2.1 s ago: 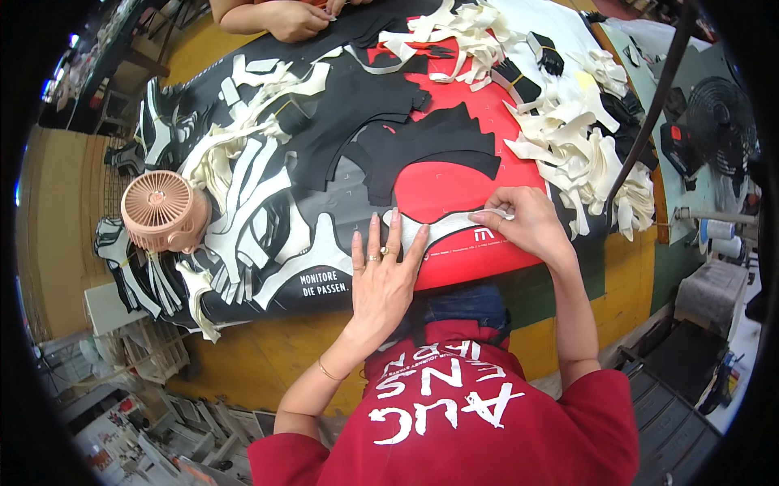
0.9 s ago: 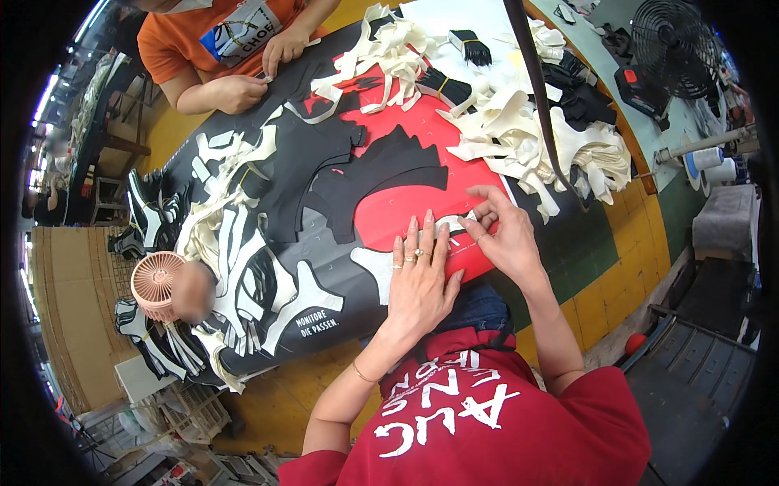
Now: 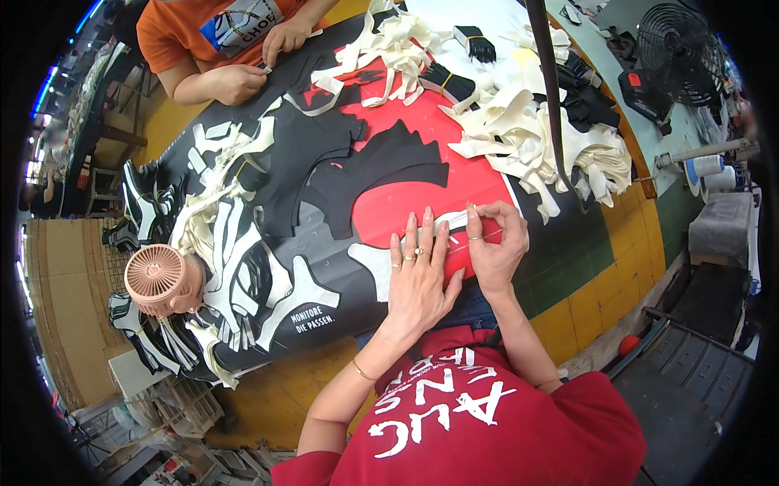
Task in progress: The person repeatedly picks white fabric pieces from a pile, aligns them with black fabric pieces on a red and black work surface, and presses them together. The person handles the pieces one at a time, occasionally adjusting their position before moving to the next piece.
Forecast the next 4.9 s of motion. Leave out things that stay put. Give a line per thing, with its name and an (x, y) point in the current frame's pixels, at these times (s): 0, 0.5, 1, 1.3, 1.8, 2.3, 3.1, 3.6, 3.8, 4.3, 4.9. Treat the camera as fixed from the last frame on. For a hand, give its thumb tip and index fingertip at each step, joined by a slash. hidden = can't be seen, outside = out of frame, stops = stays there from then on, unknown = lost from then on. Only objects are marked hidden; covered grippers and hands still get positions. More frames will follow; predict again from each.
white-on-black Y-shaped fabric piece: (443, 224) (440, 225) (414, 241) (404, 237) (394, 243) (422, 281) hidden hidden hidden hidden hidden
black Y-shaped fabric piece: hidden hidden hidden hidden hidden (374, 171) (358, 176) (421, 237) stops
left hand: (459, 272)/(440, 222) (461, 274)/(442, 222) (463, 270)/(455, 220) (468, 260)/(456, 213) (449, 249)/(409, 214) (434, 287)/(414, 283) (341, 282)/(316, 258) (420, 282)/(401, 246) (417, 285)/(399, 248) (452, 289)/(453, 260) (568, 180)/(561, 138)
right hand: (470, 213)/(484, 209) (471, 216)/(484, 213) (468, 240)/(475, 203) (461, 237)/(475, 199) (489, 216)/(505, 182) (458, 223)/(463, 201) (363, 184)/(359, 170) (473, 177)/(480, 159) (562, 137)/(590, 121) (578, 130)/(579, 123) (630, 121)/(622, 113)

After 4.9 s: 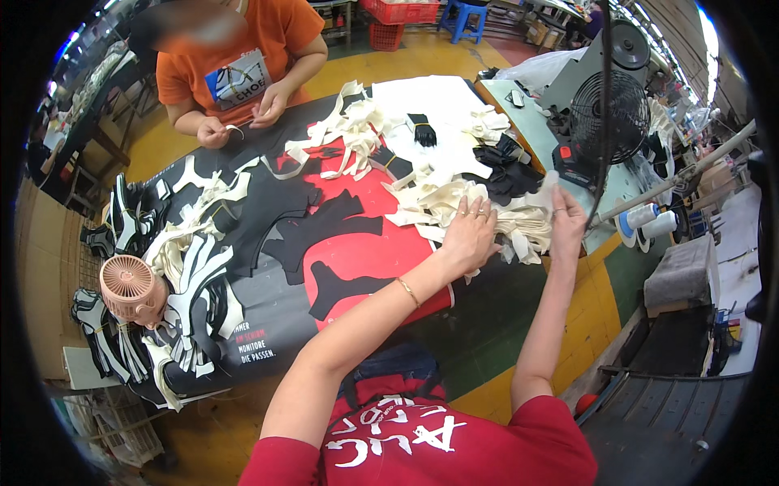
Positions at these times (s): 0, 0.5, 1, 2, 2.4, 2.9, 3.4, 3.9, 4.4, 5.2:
white Y-shaped fabric piece: hidden hidden hidden hidden hidden hidden hidden (560, 166) (459, 202) (449, 231)
left hand: (497, 247)/(491, 211) (492, 200)/(491, 203) (496, 214)/(496, 209) (482, 233)/(480, 230) (480, 241)/(476, 223) (467, 245)/(465, 231) (469, 245)/(468, 232) (468, 244)/(467, 237) (450, 263)/(439, 206) (431, 277)/(429, 263)
right hand: (553, 188)/(548, 183) (495, 210)/(493, 207) (507, 217)/(509, 223) (615, 185)/(607, 170) (506, 180)/(519, 181) (485, 238)/(493, 224) (495, 229)/(495, 219) (588, 179)/(578, 168) (511, 202)/(490, 193) (468, 235)/(469, 217)

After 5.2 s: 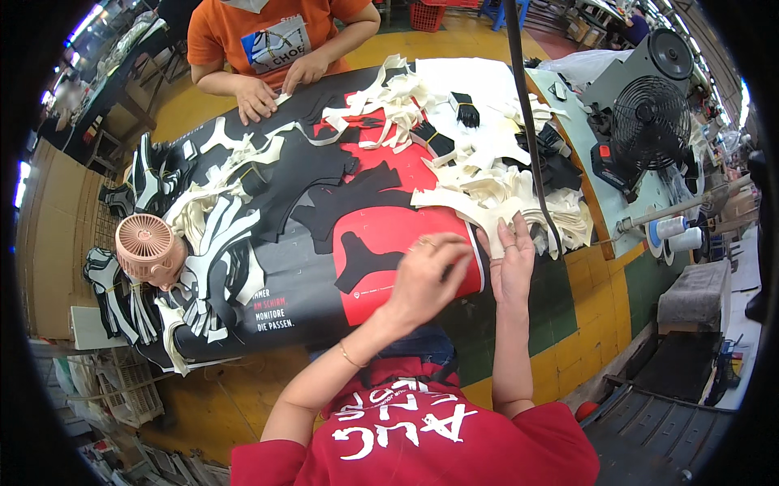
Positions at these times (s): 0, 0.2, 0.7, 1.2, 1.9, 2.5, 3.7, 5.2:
white Y-shaped fabric piece: (484, 215) (492, 221) (478, 218) (474, 214) (479, 218) (311, 170) (459, 213) (457, 209)
left hand: (464, 260)/(465, 245) (499, 261)/(496, 249) (489, 245)/(487, 236) (475, 239)/(477, 234) (477, 236)/(480, 230) (292, 186)/(305, 175) (482, 232)/(484, 225) (476, 236)/(482, 229)
right hand: (504, 221)/(506, 204) (531, 225)/(500, 210) (543, 241)/(487, 214) (521, 247)/(488, 210) (495, 240)/(498, 233) (552, 184)/(557, 180) (493, 238)/(493, 233) (490, 240)/(489, 236)

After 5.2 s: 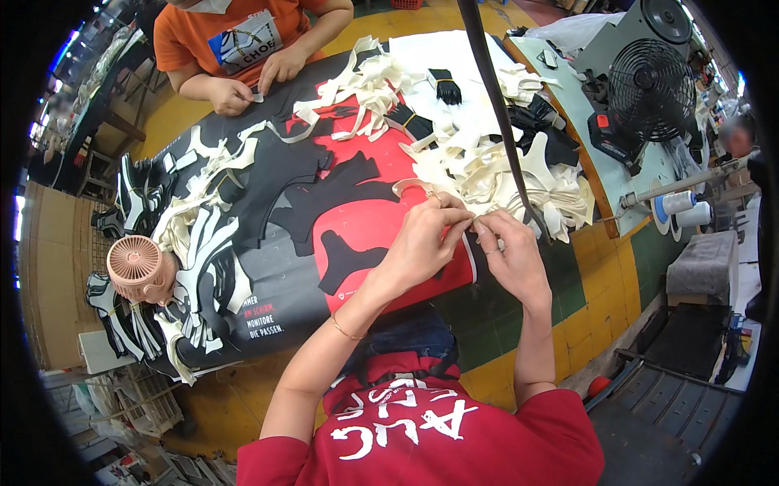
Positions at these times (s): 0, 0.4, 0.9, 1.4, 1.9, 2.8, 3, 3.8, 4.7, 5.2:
black Y-shaped fabric piece: (363, 259) (363, 259) (363, 259) (363, 259) (363, 259) (324, 286) (309, 240) (299, 245) (299, 245) (312, 220)
white Y-shaped fabric piece: (441, 197) (441, 196) (441, 196) (399, 172) (281, 221) (223, 298) (216, 299) (250, 307) (285, 293) (272, 294)
white Y-shaped fabric piece: hidden hidden hidden (501, 182) (542, 166) hidden hidden hidden hidden hidden
stack of black fabric pieces: (279, 168) (279, 168) (279, 168) (279, 168) (279, 168) (279, 168) (279, 168) (276, 164) (320, 186) (307, 174)
left hand: (464, 224)/(470, 216) (466, 223)/(471, 216) (465, 220)/(471, 213) (377, 173)/(384, 169) (264, 225)/(273, 213) (211, 316)/(212, 303) (206, 320)/(203, 305) (249, 326)/(251, 319) (282, 308)/(282, 300) (269, 310)/(268, 303)
right hand: (479, 228)/(478, 223) (481, 226)/(480, 222) (481, 225)/(481, 222) (519, 192)/(518, 190) (567, 165)/(579, 156) (351, 281)/(357, 264) (323, 214)/(330, 180) (287, 161)/(302, 106) (378, 198)/(399, 169) (336, 204)/(343, 174)

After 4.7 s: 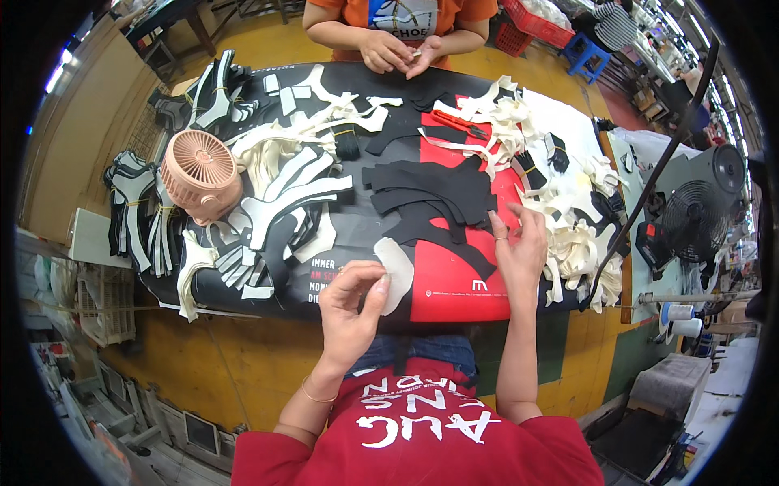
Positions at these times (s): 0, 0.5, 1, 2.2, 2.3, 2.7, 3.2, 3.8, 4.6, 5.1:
black Y-shaped fabric piece: (436, 234) (428, 213) (423, 213) (430, 217) stops
black Y-shaped fabric piece: hidden hidden hidden (430, 238) (430, 238) (430, 238) (433, 249) (454, 270) stops
white Y-shaped fabric piece: (396, 271) (382, 267) (353, 268) (461, 266) (459, 268) (453, 280) (418, 290) (476, 294) (470, 273) (470, 273)
stack of black fabric pieces: (436, 186) (420, 170) stops
left hand: (384, 284)/(387, 277) (372, 281)/(373, 274) (334, 283)/(336, 276) (453, 284)/(464, 258) (451, 281)/(455, 251) (448, 294)/(449, 263) (402, 286)/(400, 280) (453, 295)/(447, 288) (451, 272)/(447, 264) (453, 272)/(449, 263)
right hand: (486, 220)/(509, 204) (443, 209)/(457, 185) (443, 186)/(457, 178) (468, 278)/(484, 259) (464, 278)/(492, 259) (466, 277)/(482, 256) (441, 304)/(452, 278) (483, 316)/(510, 274) (480, 278)/(487, 261) (479, 278)/(485, 261)

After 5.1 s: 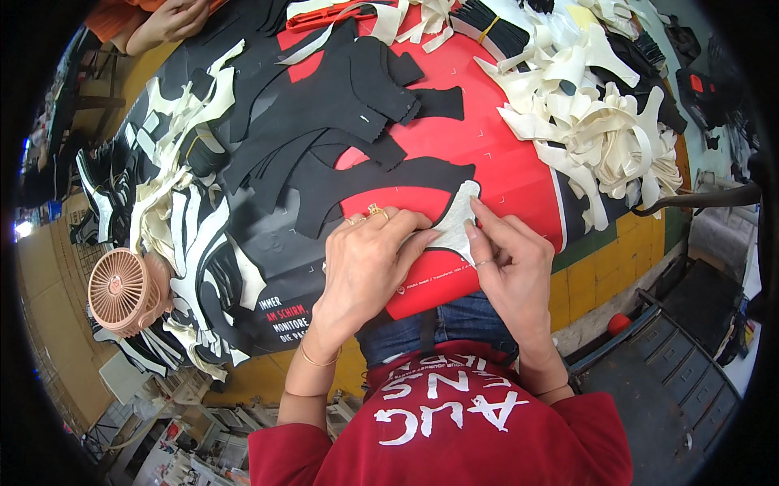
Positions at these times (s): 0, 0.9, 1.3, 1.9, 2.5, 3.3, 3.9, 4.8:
black Y-shaped fabric piece: (437, 233) (437, 233) (437, 233) (437, 233) (437, 233) (437, 233) (437, 233) (390, 258)
white Y-shaped fabric piece: (455, 228) (460, 229) (451, 216) (439, 230) (436, 229) (452, 225) (441, 224) (444, 208)
left hand: (429, 236)/(420, 226) (432, 234)/(422, 221) (432, 235)/(417, 221) (365, 253)/(357, 249) (355, 253)/(349, 251) (358, 255)/(348, 252) (346, 278)/(337, 266) (366, 311)/(347, 240)
right hand: (471, 229)/(474, 199) (488, 253)/(505, 224) (435, 276)/(445, 221) (433, 281)/(435, 226) (435, 277)/(438, 222) (386, 308)/(393, 242) (384, 297)/(382, 239) (384, 294)/(376, 252)

